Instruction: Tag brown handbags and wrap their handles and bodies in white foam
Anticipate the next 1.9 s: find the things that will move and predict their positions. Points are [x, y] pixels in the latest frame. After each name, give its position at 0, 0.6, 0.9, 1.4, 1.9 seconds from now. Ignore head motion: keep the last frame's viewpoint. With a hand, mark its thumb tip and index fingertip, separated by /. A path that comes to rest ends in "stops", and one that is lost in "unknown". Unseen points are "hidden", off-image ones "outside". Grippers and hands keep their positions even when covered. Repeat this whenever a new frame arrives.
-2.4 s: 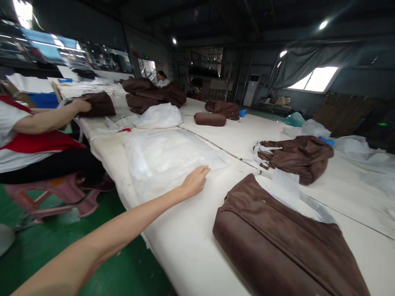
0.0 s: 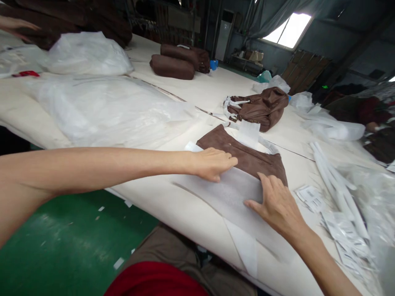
wide white foam sheet: [231, 197] [239, 189] [233, 183] [232, 190] [233, 195]
left hand: [219, 176]/[229, 169] [213, 159]/[220, 161] [211, 158]/[218, 160] [207, 159]/[210, 166] [199, 163]/[204, 169]
right hand: [251, 194]/[257, 176] [259, 188]/[261, 179] [275, 197]/[276, 189] [275, 202]/[260, 191] [272, 209]/[255, 199]

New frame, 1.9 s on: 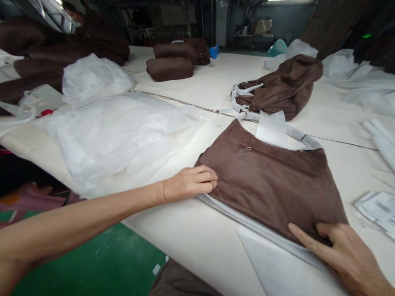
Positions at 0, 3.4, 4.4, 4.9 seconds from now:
brown leather handbag: [272, 185] [271, 178] [263, 175] [271, 186]
wide white foam sheet: [259, 230] [277, 240] stops
left hand: [208, 185]/[215, 190] [254, 212]/[275, 198] [247, 210]/[273, 209] [256, 227]/[274, 218]

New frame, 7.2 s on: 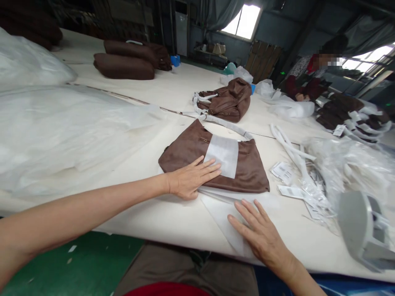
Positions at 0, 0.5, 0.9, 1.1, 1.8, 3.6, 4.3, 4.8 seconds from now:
long white foam strip: [222, 156] [222, 154] [222, 153] [223, 152] [220, 164] hidden hidden [221, 162]
piece of clear tape: hidden hidden hidden hidden hidden outside outside [295, 199]
right hand: [250, 226]/[230, 219] [231, 232]/[222, 217] [226, 251]/[215, 227] [217, 248]/[198, 232] [221, 164]/[224, 172] outside outside [293, 231]/[302, 246]

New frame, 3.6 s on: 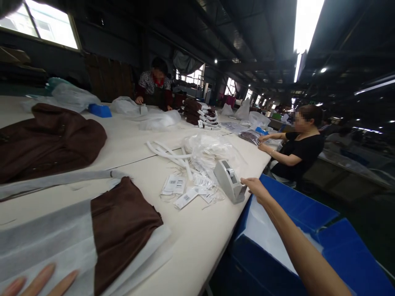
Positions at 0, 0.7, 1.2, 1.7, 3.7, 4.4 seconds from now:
long white foam strip: hidden hidden outside [41, 288] [39, 280] outside
piece of clear tape: [238, 180] [249, 200] [186, 219] [64, 256] [73, 264] [73, 264]
piece of clear tape: hidden hidden hidden hidden [242, 206] outside
right hand: [242, 178]/[241, 184] [248, 193]/[251, 199] outside [83, 250]/[86, 251] [240, 209]/[246, 213] [24, 289]/[29, 295]

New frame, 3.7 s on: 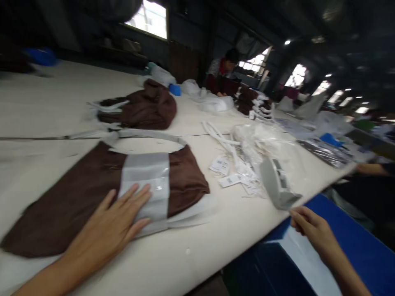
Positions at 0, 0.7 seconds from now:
brown leather handbag: [120, 193] [124, 201]
long white foam strip: [145, 187] [145, 199]
piece of clear tape: [289, 210] [129, 189]
left hand: [148, 221]/[151, 193] [145, 225]/[147, 202]
right hand: [287, 211]/[292, 219] [139, 188]/[140, 193]

